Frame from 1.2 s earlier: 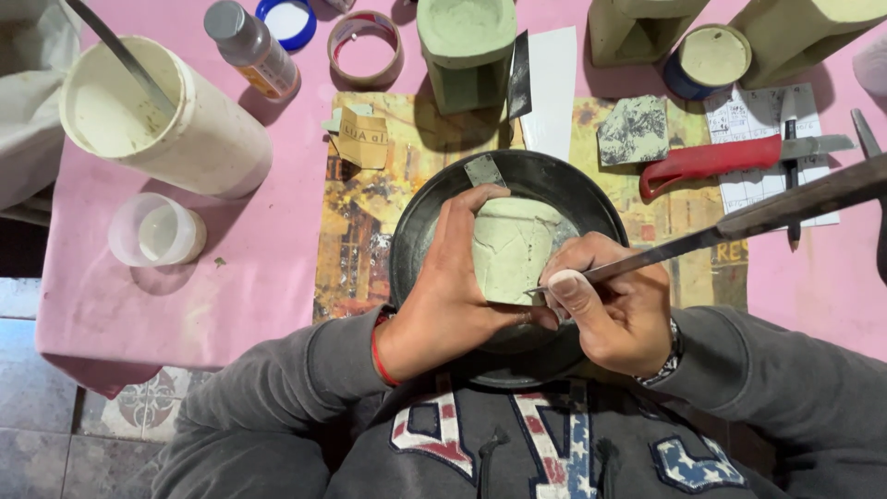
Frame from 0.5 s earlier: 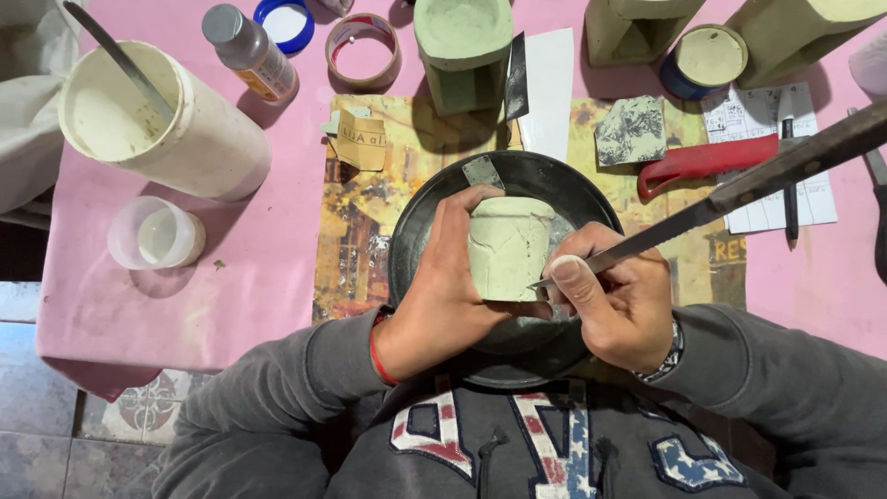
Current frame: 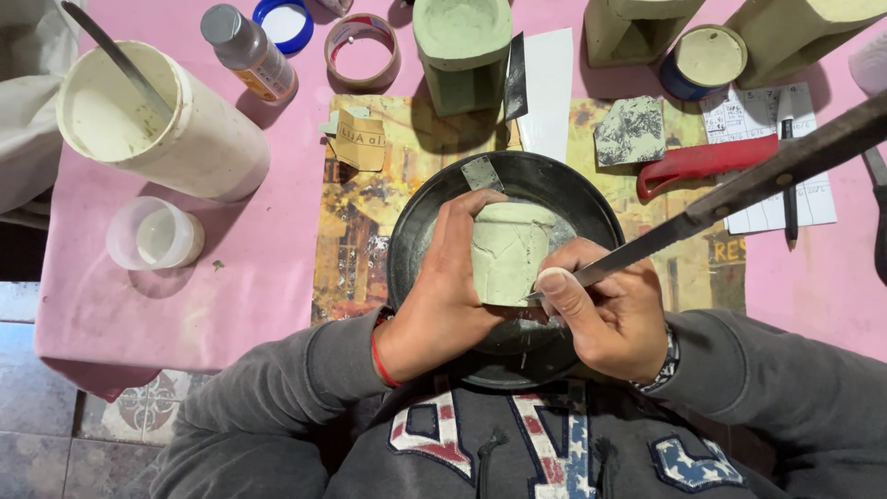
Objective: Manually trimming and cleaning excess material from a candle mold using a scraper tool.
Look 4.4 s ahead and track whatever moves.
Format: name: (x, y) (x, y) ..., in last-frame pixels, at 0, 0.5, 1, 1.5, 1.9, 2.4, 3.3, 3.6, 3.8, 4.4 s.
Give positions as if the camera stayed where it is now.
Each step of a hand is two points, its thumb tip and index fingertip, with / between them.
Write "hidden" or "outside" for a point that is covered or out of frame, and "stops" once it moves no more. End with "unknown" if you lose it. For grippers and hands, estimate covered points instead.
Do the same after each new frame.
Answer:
long knife with dark wooden handle: (697, 219) (701, 192) (700, 224) (695, 237) (691, 243) (704, 225) (704, 226) (693, 247) (699, 232) (709, 247)
left hand: (540, 303)/(496, 195) (545, 310)/(499, 197) (544, 315)/(497, 197) (542, 312)/(501, 196) (543, 312)/(499, 197) (539, 317)/(502, 202) (541, 321)/(503, 202) stops
right hand: (547, 277)/(547, 293) (559, 264)/(551, 281) (548, 280)/(544, 291) (544, 289)/(541, 294) (541, 294)/(538, 301) (557, 280)/(546, 286) (557, 281)/(546, 288) (540, 302)/(539, 303) (554, 292)/(545, 297) (553, 286)/(553, 288)

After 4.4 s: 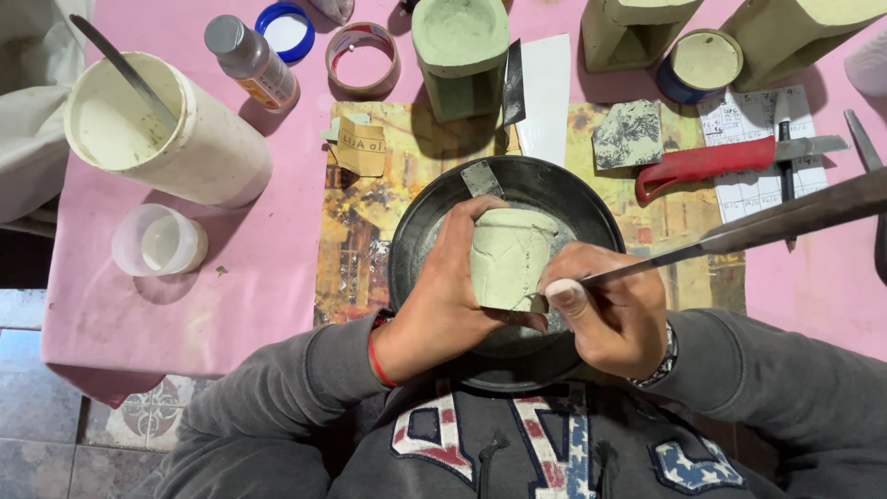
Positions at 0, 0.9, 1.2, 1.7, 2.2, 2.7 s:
small pale green carved cylindrical mold: (511, 259) (515, 266) (516, 269) (516, 272) (494, 206) (510, 233)
long knife with dark wooden handle: (705, 247) (717, 254) (734, 249) (754, 245) (804, 299) (665, 404)
left hand: (545, 322)/(501, 203) (546, 332)/(507, 206) (545, 329)/(508, 207) (549, 333)/(507, 213) (471, 248)/(528, 212) (498, 270)/(532, 174)
right hand: (552, 287)/(552, 289) (558, 292)/(557, 289) (565, 271)/(560, 272) (578, 255)/(568, 252) (655, 275)/(619, 244) (572, 317)/(588, 289)

